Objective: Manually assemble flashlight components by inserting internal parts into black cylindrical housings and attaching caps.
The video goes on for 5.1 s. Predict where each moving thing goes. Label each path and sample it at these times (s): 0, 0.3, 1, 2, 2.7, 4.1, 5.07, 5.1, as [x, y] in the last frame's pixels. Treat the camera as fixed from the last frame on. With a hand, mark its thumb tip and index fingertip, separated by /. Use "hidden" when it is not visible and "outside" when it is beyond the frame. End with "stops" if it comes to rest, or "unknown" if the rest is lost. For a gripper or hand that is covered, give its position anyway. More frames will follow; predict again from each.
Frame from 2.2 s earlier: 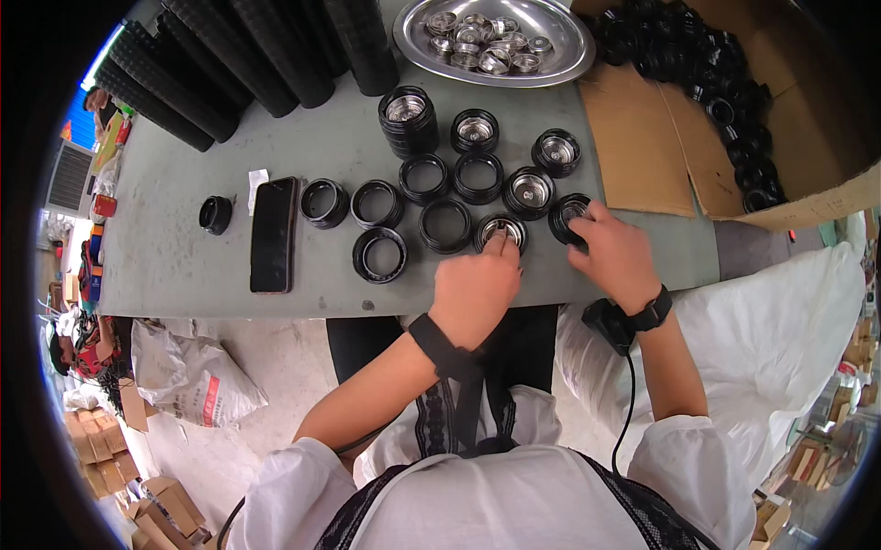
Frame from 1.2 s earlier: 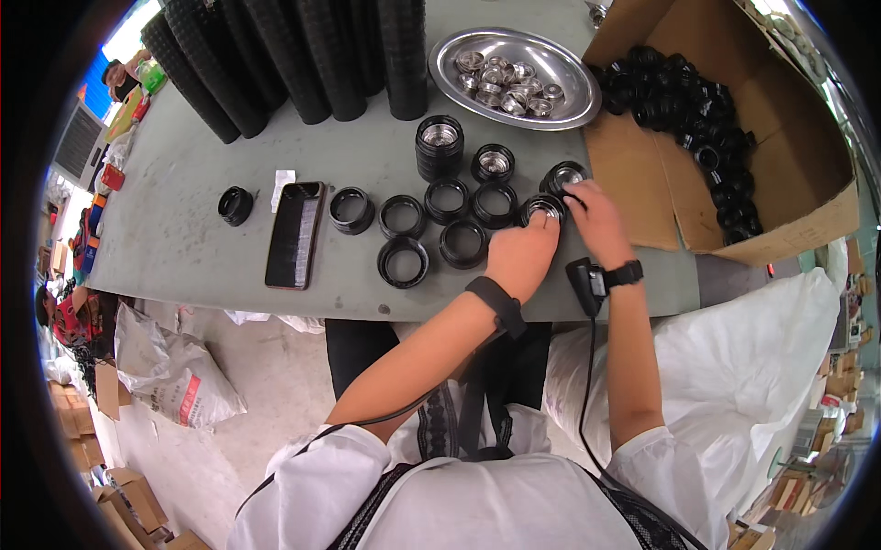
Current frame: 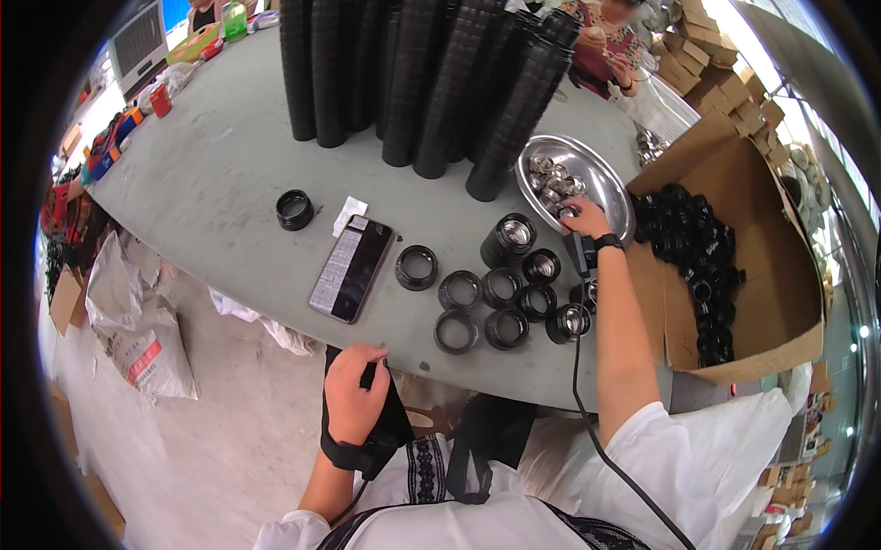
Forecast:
steel cup insert: [569, 212] [576, 217] [554, 298] [536, 295] stops
steel cup insert: hidden hidden hidden hidden [594, 300] [448, 343] [497, 335] [494, 336]
left hand: [381, 364]/[381, 353] [401, 347]/[406, 331] [515, 326]/[509, 303] [504, 351]/[509, 332] [532, 330]/[530, 308] [438, 370]/[438, 333] [450, 317]/[427, 336] [448, 314]/[425, 333]
right hand: [561, 219]/[564, 202] [579, 224]/[577, 203] [556, 315]/[559, 298] [539, 304]/[542, 301] [592, 309]/[592, 306] [457, 366]/[455, 351] [510, 346]/[508, 342] [502, 349]/[502, 345]

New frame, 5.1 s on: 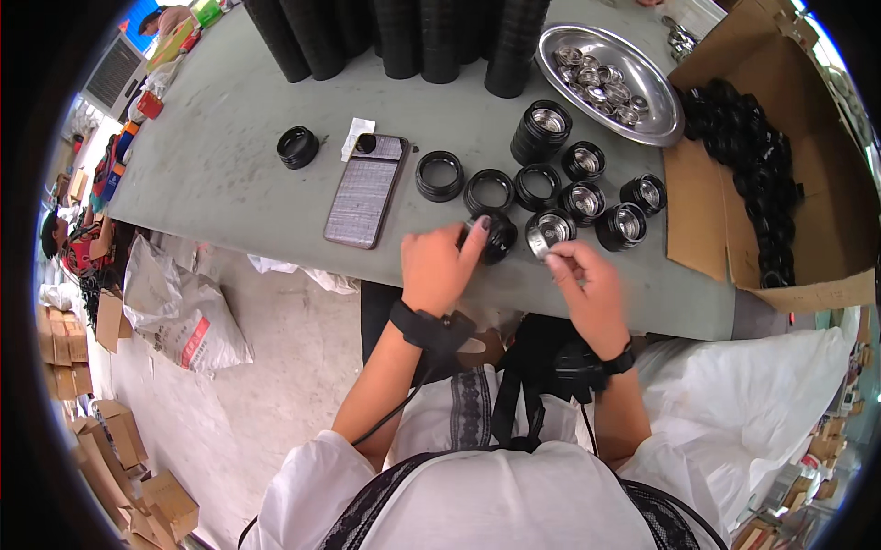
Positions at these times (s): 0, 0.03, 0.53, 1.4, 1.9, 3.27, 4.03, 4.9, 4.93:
round steel dish: [610, 84] [610, 84] [610, 84] [610, 84] [604, 92] [677, 71] [650, 41] [668, 63] [669, 56]
steel cup insert: [538, 245] [535, 245] [499, 236] [501, 234] [503, 241] stops
left hand: [485, 229]/[463, 253] [482, 225]/[461, 250] [470, 243]/[466, 227] [490, 254]/[486, 220] [494, 263]/[478, 224] [501, 259]/[486, 220] stops
right hand: [556, 257]/[554, 252] [547, 262]/[547, 257] [505, 266]/[505, 252] [618, 100]/[626, 79] [656, 132]/[656, 139] [731, 135]/[743, 118] [711, 99]/[717, 66] [748, 118]/[748, 80] [746, 114]/[748, 80]

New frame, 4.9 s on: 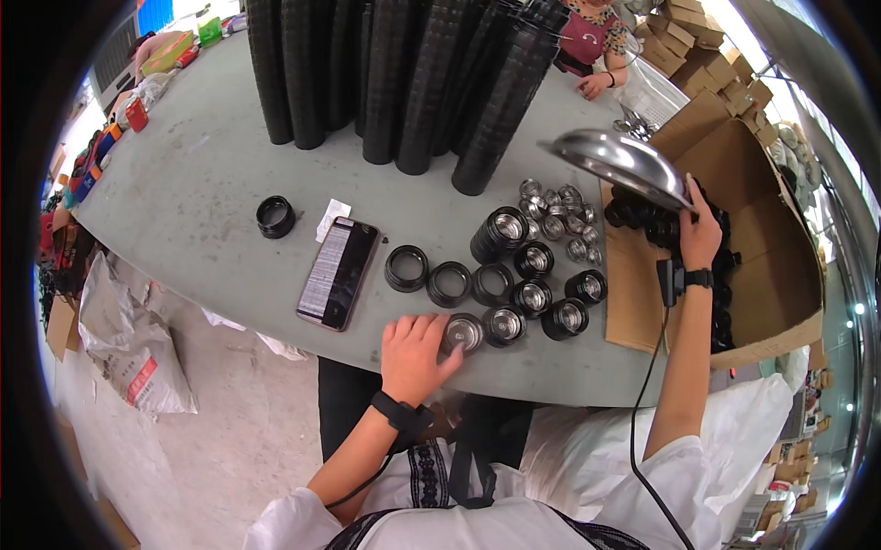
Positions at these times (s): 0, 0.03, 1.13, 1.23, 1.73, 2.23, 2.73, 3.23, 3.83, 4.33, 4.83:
round steel dish: [619, 168] [622, 161] [572, 141] stops
steel cup insert: hidden hidden hidden hidden [567, 237] [493, 282] stops
steel cup insert: hidden hidden hidden hidden [550, 236] [550, 236] [555, 233] [476, 261] [450, 281] stops
steel cup insert: hidden hidden hidden hidden hidden hidden hidden [570, 250] [570, 250] [583, 246] [402, 262]
right hand: [687, 210]/[691, 177] [686, 206]/[691, 175] [593, 186]/[590, 198] [579, 199]/[583, 206] [558, 244]/[561, 237] [509, 302]/[494, 291] [555, 237]/[553, 231] [486, 283]/[483, 272] [483, 289]/[470, 280] [584, 250]/[591, 239] [417, 281]/[408, 268]

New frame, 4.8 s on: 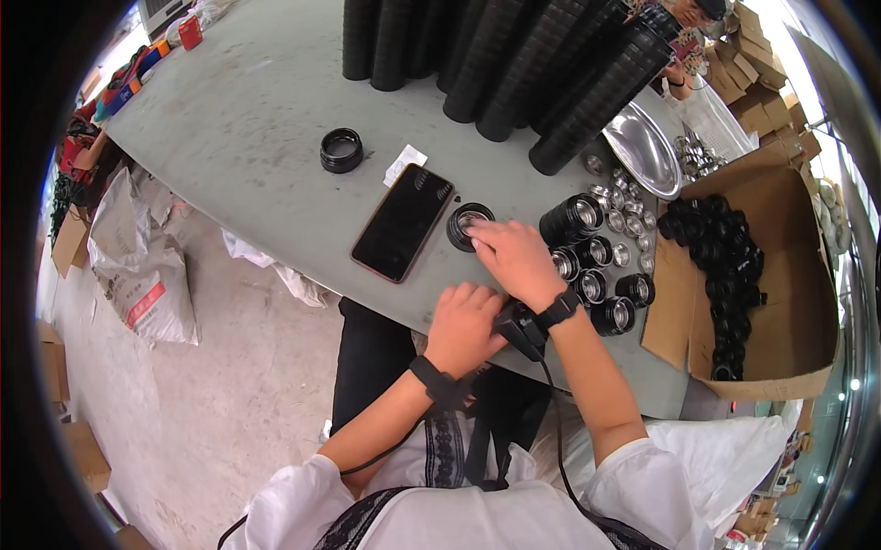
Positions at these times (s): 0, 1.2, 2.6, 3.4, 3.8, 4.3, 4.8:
black cap with steel insert: [615, 315] [615, 315] [615, 315] [615, 315] [615, 316] [650, 331] [614, 316]
steel cup insert: [647, 261] [642, 258] [666, 264] [650, 321] hidden hidden hidden
right hand: [480, 248]/[473, 233] [628, 265]/[632, 254] [657, 278]/[658, 268] [636, 334]/[641, 325] [600, 330]/[633, 310] [628, 337]/[661, 325] [589, 327]/[630, 303]

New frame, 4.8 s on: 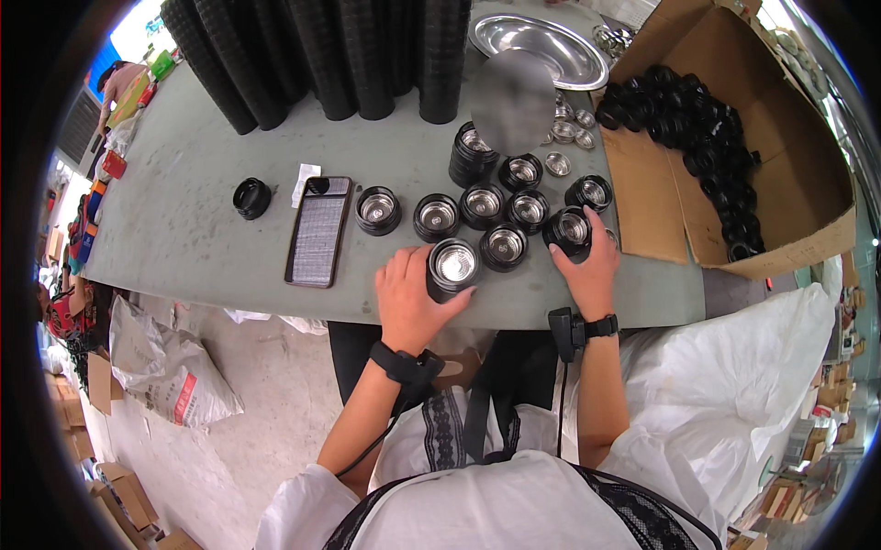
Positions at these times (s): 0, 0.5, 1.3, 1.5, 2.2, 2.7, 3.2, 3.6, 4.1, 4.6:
black cap with steel insert: [571, 230] [571, 229] [536, 197] [538, 196] [487, 180] [507, 206] [638, 170] [616, 163] stops
black cap with steel insert: [559, 238] [560, 238] [528, 209] [530, 209] [485, 199] [502, 225] [622, 178] [602, 178] stops
black ring cap: [453, 264] [515, 240] [442, 199] [442, 197] [373, 173] [429, 203] [495, 178] [558, 143] [546, 135] [531, 144]
black ring cap: [504, 247] [504, 247] [443, 219] [443, 216] [374, 193] [429, 225] [493, 201] [549, 160] [538, 152] [525, 162]
black ring cap: [527, 210] [527, 210] [527, 210] [524, 217] [481, 208] [498, 232] [612, 184] [594, 184] stops
black ring cap: [482, 205] [482, 205] [482, 205] [482, 205] [476, 214] [493, 238] [602, 189] [587, 190] stops
black ring cap: [436, 217] [436, 217] [436, 217] [438, 229] [371, 202] [427, 235] [493, 211] [549, 168] [537, 160] [527, 171]
black ring cap: [377, 210] [377, 210] [377, 210] [377, 210] [372, 211] [426, 243] [490, 220] [544, 176] [531, 168] [523, 179]
steel cup insert: [453, 263] [516, 239] [442, 198] [441, 195] [373, 172] [429, 202] [495, 175] [560, 142] [548, 134] [532, 142]
left hand: [466, 290]/[436, 248] [515, 269]/[489, 223] [451, 234]/[416, 194] [451, 236]/[415, 195] [387, 211]/[349, 186] [433, 247]/[399, 205] [503, 225]/[475, 175] [549, 184]/[527, 141] [544, 176]/[512, 136] [534, 191]/[503, 151]
right hand: [555, 251]/[590, 209] [551, 253]/[588, 208] [515, 226]/[557, 173] [518, 226]/[568, 173] [472, 223]/[507, 174] [491, 246]/[520, 202] [595, 194]/[621, 178] [575, 200]/[600, 183] stops

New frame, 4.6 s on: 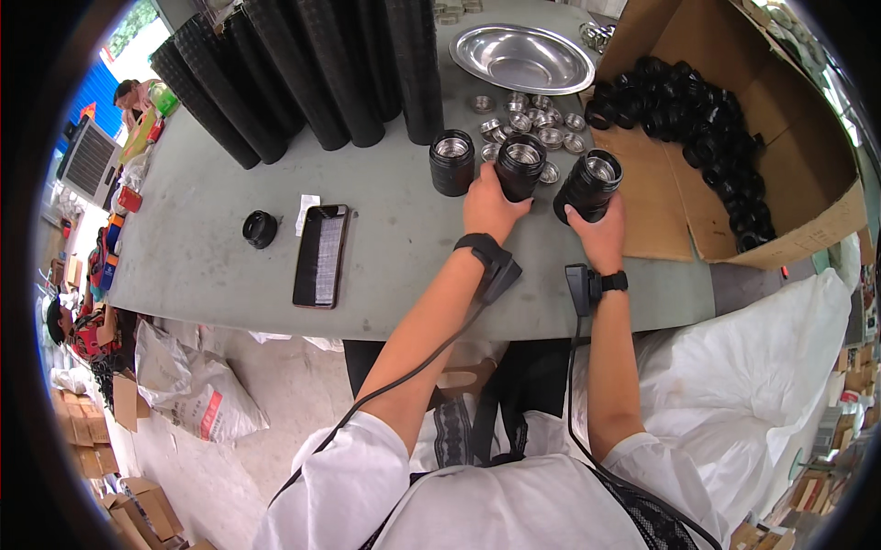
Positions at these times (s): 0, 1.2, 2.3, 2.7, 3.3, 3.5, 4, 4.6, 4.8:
black cap with steel insert: [600, 169] [603, 151] [371, 104] [381, 101] stops
black cap with steel insert: [570, 203] [559, 189] [387, 148] [394, 145] stops
black cap with steel insert: [592, 184] [598, 169] [411, 123] hidden hidden hidden hidden hidden hidden
black ring cap: [522, 155] [459, 119] [356, 90] [307, 89] stops
black ring cap: [518, 173] [454, 135] [353, 103] hidden hidden hidden hidden hidden hidden
black ring cap: [585, 191] [587, 178] [409, 132] hidden hidden hidden hidden hidden hidden
black ring cap: [578, 198] [577, 184] [408, 140] hidden hidden hidden hidden hidden hidden
black ring cap: [516, 183] [451, 145] [352, 114] hidden hidden hidden hidden hidden hidden
black ring cap: [515, 191] [451, 154] [354, 121] hidden hidden hidden hidden hidden hidden
black cap with steel insert: [513, 198] [449, 163] [355, 128] hidden hidden hidden hidden hidden hidden
short stack of black caps: [452, 162] [449, 176] [358, 141] [337, 145] stops
steel cup insert: [522, 153] [458, 118] [355, 89] [307, 88] stops
steel cup insert: hidden hidden hidden hidden hidden hidden hidden [581, 149] [593, 174]
left hand: [529, 201]/[495, 165] [467, 187]/[431, 156] [372, 153]/[336, 139] [284, 142]/[284, 134] unknown
right hand: [569, 210]/[596, 189] [564, 205]/[591, 174] [408, 155]/[431, 120] [421, 154]/[438, 157] [435, 186]/[451, 189] [442, 191]/[457, 195] [546, 192]/[551, 188] [585, 160]/[585, 153] [602, 193]/[602, 183]

